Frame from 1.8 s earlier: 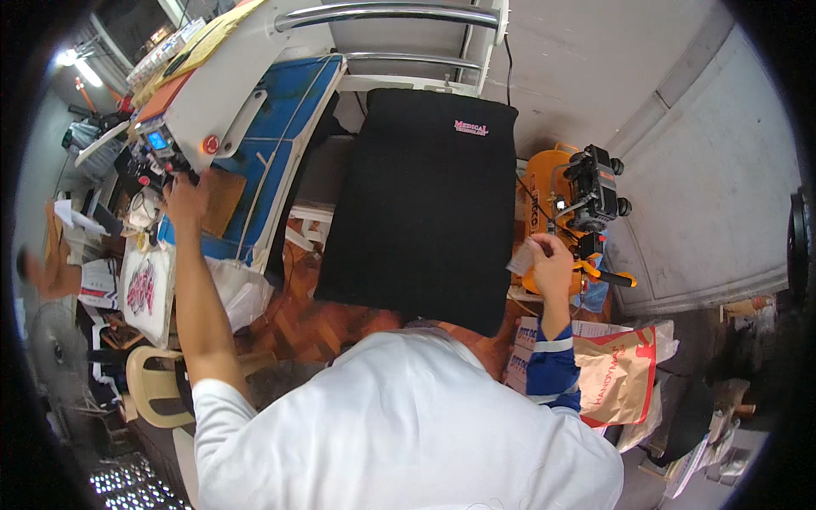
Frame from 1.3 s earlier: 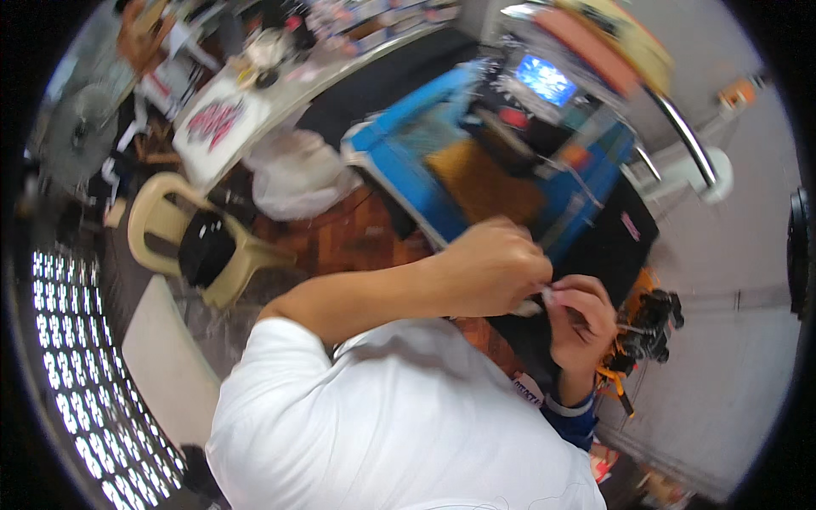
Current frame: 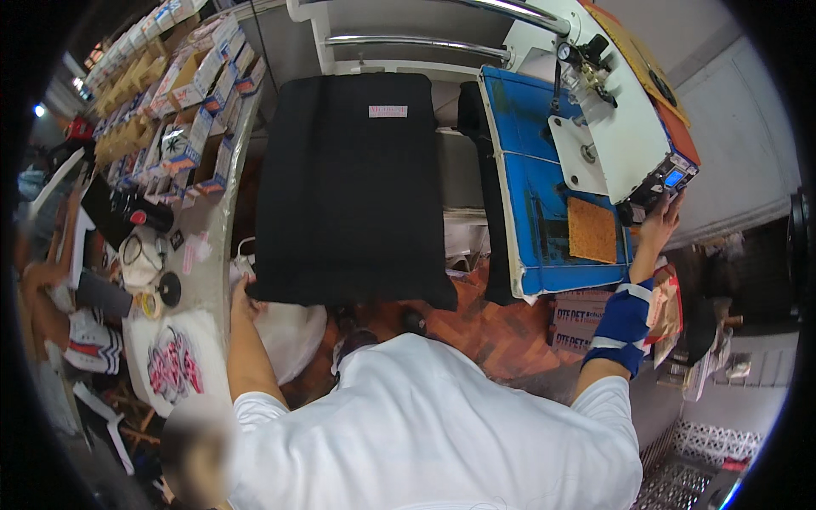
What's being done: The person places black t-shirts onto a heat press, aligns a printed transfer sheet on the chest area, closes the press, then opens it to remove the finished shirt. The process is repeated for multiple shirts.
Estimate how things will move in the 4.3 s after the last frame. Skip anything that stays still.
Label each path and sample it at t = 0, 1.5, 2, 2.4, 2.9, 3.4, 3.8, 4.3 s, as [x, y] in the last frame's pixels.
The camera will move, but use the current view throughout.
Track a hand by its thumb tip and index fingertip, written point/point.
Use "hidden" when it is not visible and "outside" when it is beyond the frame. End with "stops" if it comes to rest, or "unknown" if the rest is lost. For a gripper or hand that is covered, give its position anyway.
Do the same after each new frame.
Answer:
black t-shirt: [351, 191] [517, 441] [405, 367] [332, 345] [312, 272] [342, 187] [358, 191] [352, 189]
left hand: [244, 271]/[258, 276] [433, 365]/[446, 363] [323, 345]/[324, 341] [244, 347]/[238, 339] [180, 244]/[177, 237] [235, 94]/[231, 96] [261, 89]/[260, 93] [338, 109]/[331, 91]
right hand: [663, 194]/[678, 190] [648, 470]/[656, 445] [506, 372]/[509, 364] [483, 334]/[480, 326] [524, 238]/[521, 232] [479, 80]/[483, 78] [458, 78]/[458, 82] [373, 102]/[389, 89]

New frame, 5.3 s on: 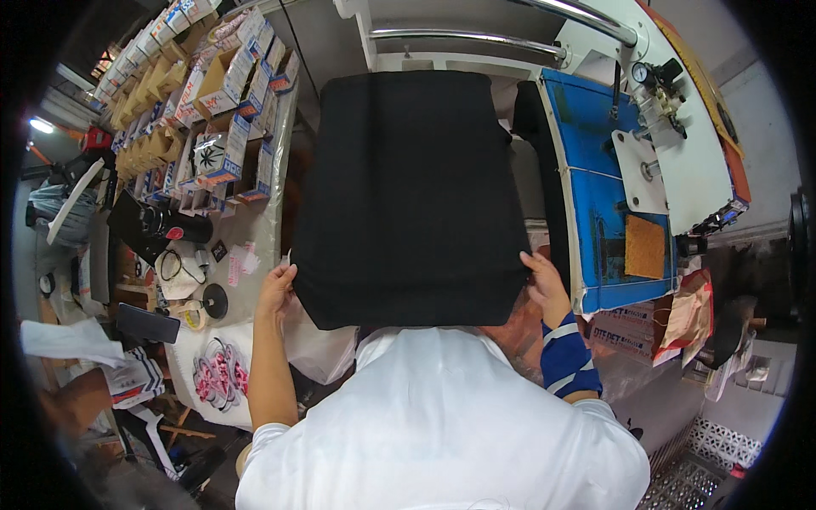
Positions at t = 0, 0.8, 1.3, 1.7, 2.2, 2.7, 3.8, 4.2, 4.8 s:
black t-shirt: [411, 201] [413, 216] [421, 215] [420, 217] [415, 195] stops
left hand: [293, 265]/[297, 266] [301, 279]/[309, 279] [302, 280]/[307, 279] [304, 282]/[307, 281] [309, 158]/[315, 153] [318, 110]/[319, 116] [315, 107]/[308, 109] [404, 100]/[404, 85] [331, 117]/[342, 123]
right hand: [524, 252]/[515, 251] [540, 261]/[533, 262] [538, 264]/[529, 264] [534, 269]/[525, 273] [517, 146]/[520, 145] [511, 108]/[511, 108] [511, 111]/[516, 113] [413, 100]/[414, 87] [495, 108]/[485, 113]

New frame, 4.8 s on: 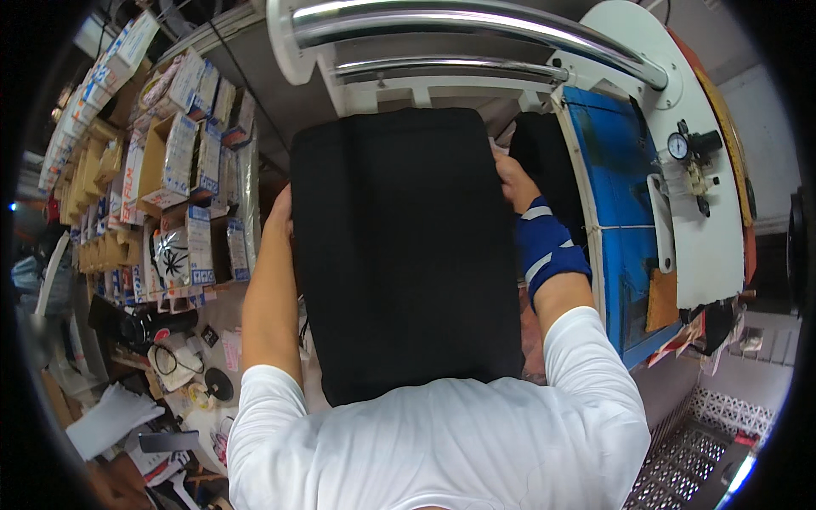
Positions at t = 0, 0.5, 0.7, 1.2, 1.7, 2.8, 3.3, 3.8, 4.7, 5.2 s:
black t-shirt: [405, 249] [397, 248] [402, 249] [407, 249] [404, 253] [406, 266] [416, 240] [404, 268] stops
large printed transfer sheet: [222, 444] [222, 444] [222, 444] [222, 444] [222, 444] [222, 444] [222, 444] [247, 444] [248, 447] [222, 488]
left hand: [296, 173]/[310, 176] [272, 169]/[268, 172] [277, 170]/[272, 172] [290, 150]/[286, 154] [303, 203]/[289, 186] [290, 361]/[297, 350] [289, 384]/[280, 385] [262, 405]/[260, 407] [245, 455]/[249, 452] outside/[200, 509]
right hand: [485, 144]/[473, 150] [496, 143]/[501, 151] [503, 142]/[505, 151] [480, 121]/[484, 124] [486, 181]/[499, 162] [536, 322]/[528, 321] [531, 302]/[529, 302] [488, 278]/[493, 271] [458, 290]/[462, 284] [427, 326]/[427, 320]

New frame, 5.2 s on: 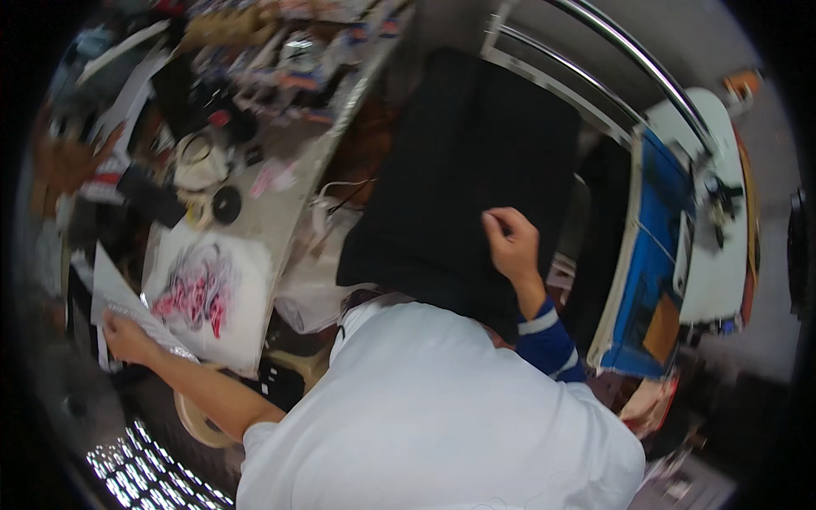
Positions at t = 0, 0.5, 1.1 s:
large printed transfer sheet: [143, 312] [149, 286] [503, 189]
left hand: [110, 312]/[106, 312] [102, 246]/[104, 248] [445, 241]/[452, 213]
right hand: [488, 217]/[489, 214] [490, 231]/[485, 230] [510, 247]/[506, 237]

